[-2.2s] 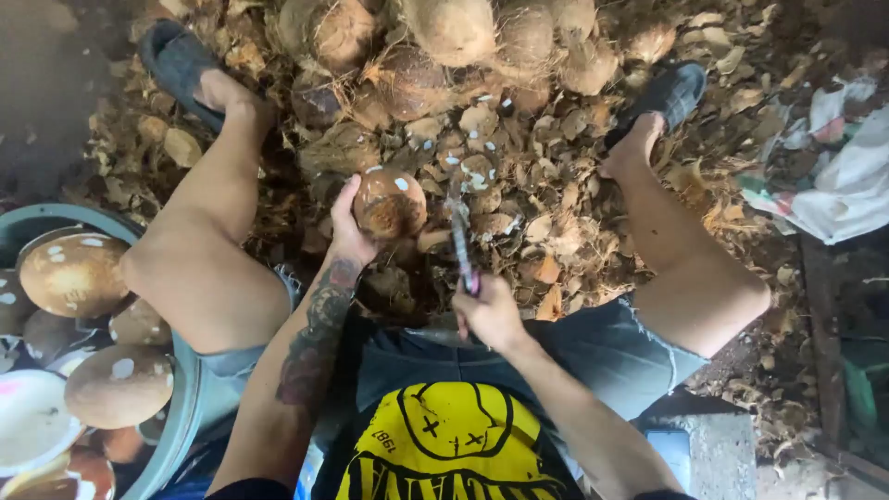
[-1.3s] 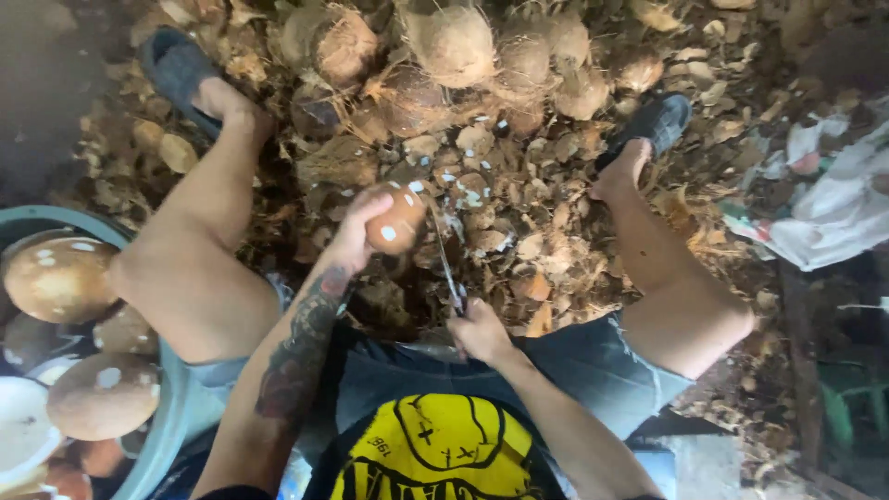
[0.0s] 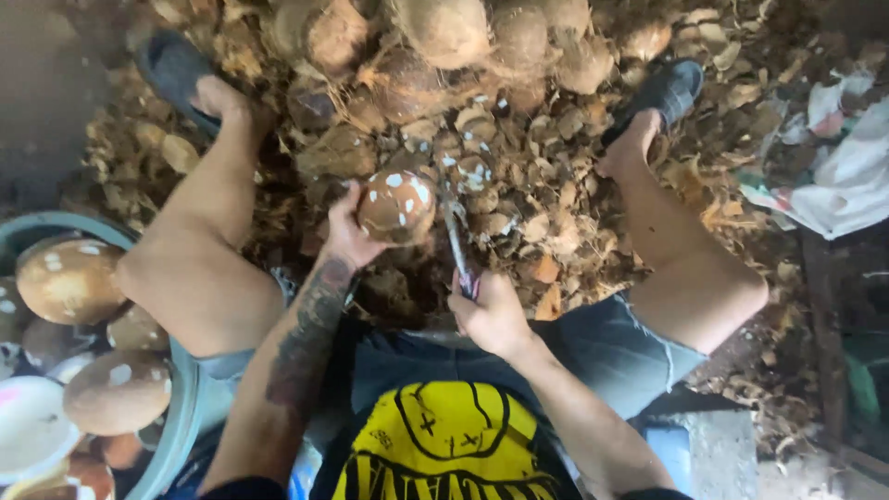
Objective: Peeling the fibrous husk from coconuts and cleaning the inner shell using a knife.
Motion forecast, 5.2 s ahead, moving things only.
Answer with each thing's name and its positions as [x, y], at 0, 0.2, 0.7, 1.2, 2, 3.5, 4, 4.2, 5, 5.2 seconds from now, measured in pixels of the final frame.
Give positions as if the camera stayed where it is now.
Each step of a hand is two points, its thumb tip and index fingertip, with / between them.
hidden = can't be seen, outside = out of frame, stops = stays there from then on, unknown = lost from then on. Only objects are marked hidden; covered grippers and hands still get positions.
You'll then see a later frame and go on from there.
peeled brown coconut with white spots: [396, 207] [391, 213] [387, 196] [385, 208] [386, 205] [385, 202] [380, 197] [372, 202] [392, 205] [389, 205]
curved knife with pink wrapped handle: [457, 247] [601, 417] [442, 246] [446, 254] [596, 262] [460, 258] [441, 260] [460, 245] [442, 283] [449, 254]
left hand: [357, 175]/[393, 178] [369, 184]/[384, 189] [350, 175]/[375, 175] [352, 168]/[380, 176] [352, 175]/[375, 180] [353, 175]/[372, 168] [338, 173]/[363, 168] [311, 166]/[378, 151] [366, 170]/[385, 176] [363, 167]/[385, 167]
right hand: [451, 303]/[457, 329] [477, 317]/[480, 322] [436, 329]/[438, 353] [445, 313]/[451, 335] [488, 322]/[485, 332] [455, 306]/[455, 321] [425, 312]/[431, 304] [453, 298]/[452, 306] [450, 306]/[456, 305] [454, 307]/[462, 318]

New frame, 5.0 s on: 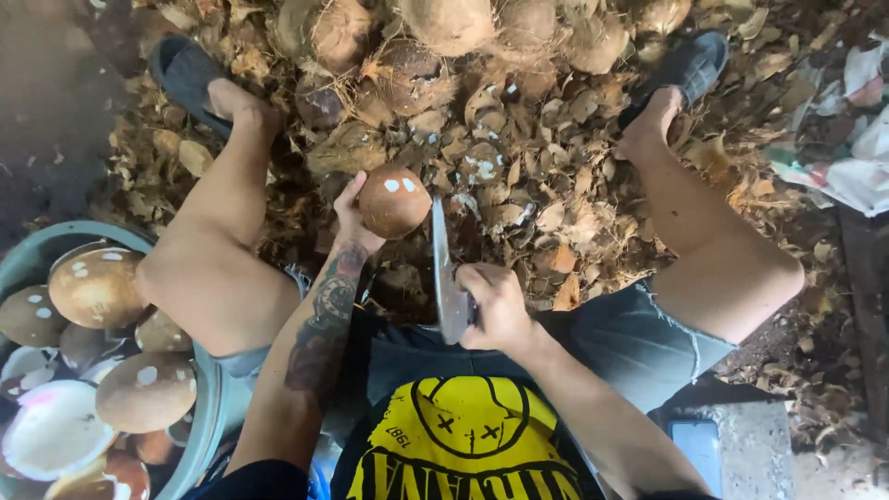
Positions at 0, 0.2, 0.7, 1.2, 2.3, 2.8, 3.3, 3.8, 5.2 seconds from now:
peeled brown coconut with white spots: [393, 201] [389, 202] [374, 195] [403, 206] [407, 196] [414, 205] [419, 208] [421, 203] outside
curved knife with pink wrapped handle: [444, 275] [454, 246] [445, 238] [461, 222] [504, 207] [468, 228] [440, 238] [482, 205] hidden
left hand: [363, 169]/[383, 173] [360, 167]/[383, 164] [336, 167]/[367, 163] [355, 171]/[397, 159] [355, 169]/[395, 160] [387, 167]/[409, 175] [401, 172]/[395, 190] [402, 173]/[411, 178] outside
right hand: [454, 298]/[460, 297] [463, 298]/[472, 309] [454, 291]/[470, 298] [462, 282]/[470, 282] [490, 260]/[488, 266] [477, 277]/[482, 273] [465, 282]/[470, 271] [479, 245]/[490, 232] [71, 417]/[59, 385]

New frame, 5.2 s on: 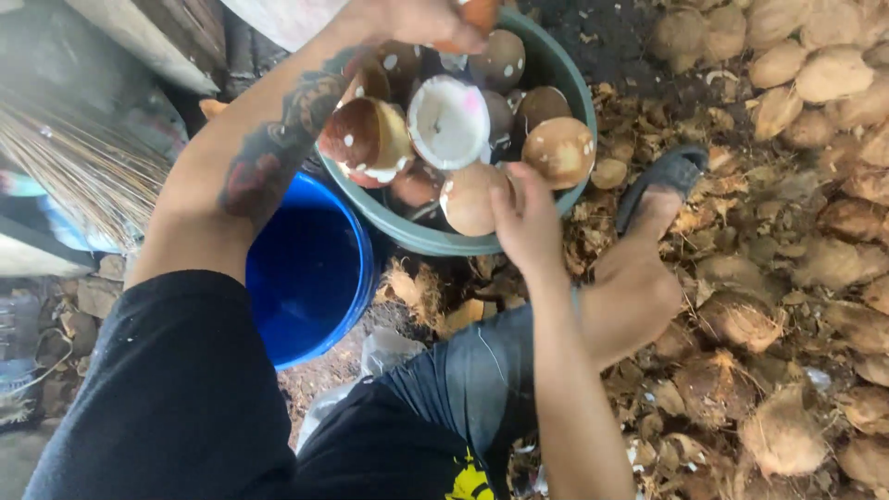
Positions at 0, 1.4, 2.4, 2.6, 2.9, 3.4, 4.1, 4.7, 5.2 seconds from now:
curved knife with pink wrapped handle: hidden [632, 461] [643, 480] [619, 462] [605, 468] [596, 422] outside [628, 478] [628, 478]
bunch of husk and shell scraps: hidden hidden hidden hidden hidden hidden [594, 424] [585, 388] [585, 392]
left hand: [478, 50]/[480, 43] [732, 323]/[746, 324] [645, 329]/[651, 322] [661, 318]/[674, 313] [662, 309]/[673, 306] [666, 323]/[679, 321] [589, 357]/[624, 344] [582, 314]/[539, 293] [597, 344]/[576, 359]
right hand: [497, 191]/[510, 168] [765, 456]/[751, 458] [637, 469]/[632, 461] [601, 439]/[597, 441] [583, 456]/[576, 459] [584, 416]/[575, 419] outside [657, 404]/[660, 409] [647, 397]/[626, 399]

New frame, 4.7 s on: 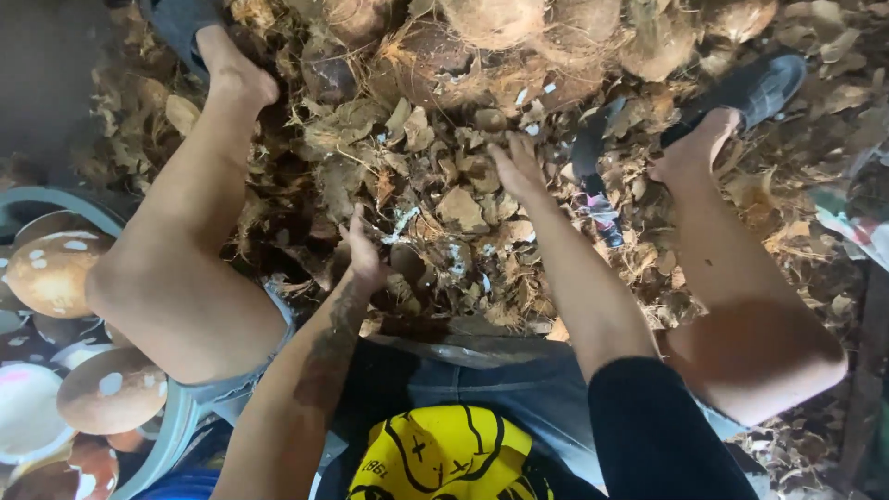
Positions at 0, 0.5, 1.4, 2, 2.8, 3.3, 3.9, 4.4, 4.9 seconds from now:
bunch of husk and shell scraps: [444, 222] [434, 237] [232, 45] hidden hidden hidden hidden hidden hidden
left hand: [356, 203]/[342, 225] [384, 206]/[410, 222] outside/[156, 15] outside [424, 195]/[419, 173] [336, 249]/[321, 240] [259, 163]/[248, 166] [256, 154]/[243, 153] [249, 138]/[234, 135]
right hand: [487, 146]/[505, 134] [458, 170]/[475, 175] outside outside [455, 300]/[435, 288] [405, 203]/[414, 168] [339, 161]/[333, 120] [321, 167]/[325, 124] [346, 153]/[345, 145]

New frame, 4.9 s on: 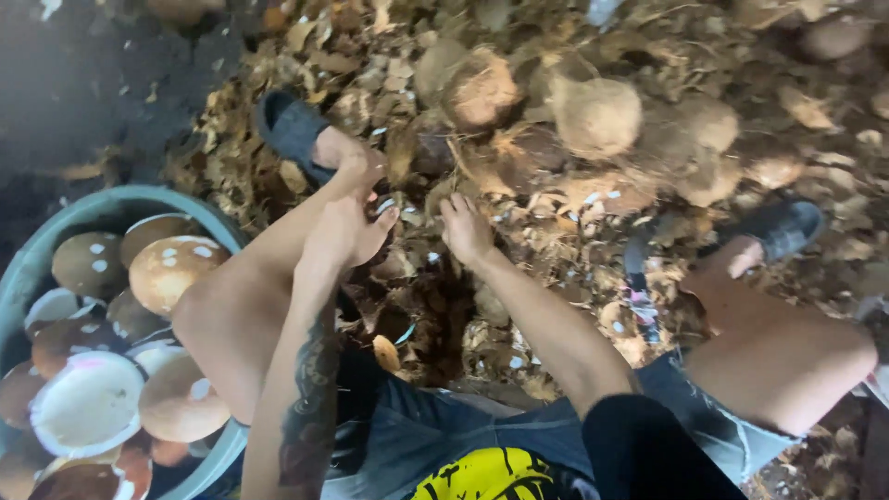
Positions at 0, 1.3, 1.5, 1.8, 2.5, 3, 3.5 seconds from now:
fibrous unpeeled coconut: [451, 206] [526, 322] [523, 328] [529, 336] [524, 344] [527, 337] [555, 340]
left hand: [400, 207]/[377, 196] [541, 350]/[528, 288] [539, 368]/[537, 286] [540, 378]/[536, 300] [531, 360]/[526, 314] [550, 386]/[555, 315] [568, 367]/[571, 314]
right hand: [445, 221]/[447, 214] [567, 326]/[589, 299] [555, 324]/[571, 304] [564, 323]/[570, 310] [558, 327]/[559, 312] [586, 301]/[575, 311] [551, 328]/[572, 322]

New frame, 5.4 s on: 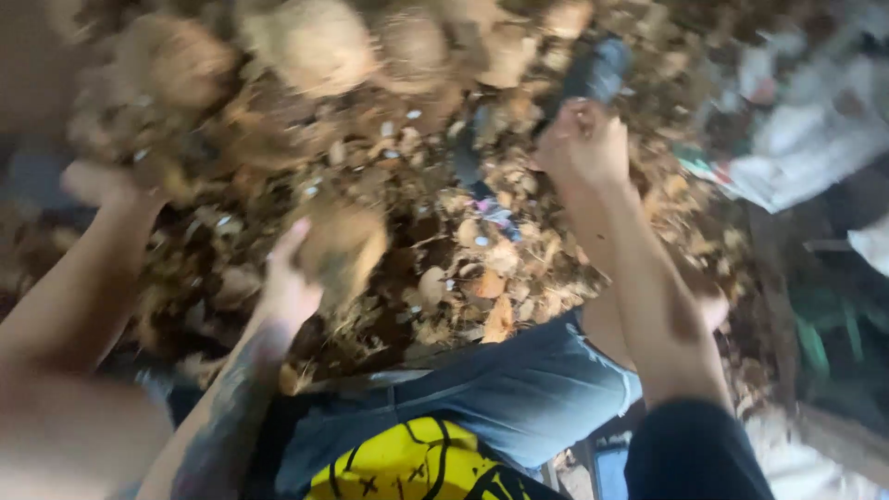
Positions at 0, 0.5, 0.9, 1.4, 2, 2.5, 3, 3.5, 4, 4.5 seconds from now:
fibrous unpeeled coconut: [340, 253] [341, 245] [315, 264] [331, 240] [333, 268] [341, 270] [344, 254] [343, 281] [352, 284] [323, 276]
tuft of coconut husk fibre: hidden hidden [342, 279] [579, 169] [401, 266] [596, 151] [474, 168] [453, 190] [434, 201] hidden
left hand: [301, 221]/[323, 218] [312, 209]/[351, 215] [318, 235]/[321, 217] [289, 223]/[331, 205] [317, 234]/[332, 210] [316, 259]/[338, 231] [339, 248]/[328, 209] [355, 316]/[340, 228] [360, 322]/[355, 238] [288, 254]/[308, 236]
right hand: [571, 123]/[591, 104] [360, 205]/[340, 270] [405, 154]/[371, 237] [677, 121]/[607, 146] [436, 168]/[399, 238] [636, 105]/[626, 109] [443, 168]/[443, 170] [423, 193]/[431, 193] [419, 215]/[414, 205] [635, 154]/[629, 153]

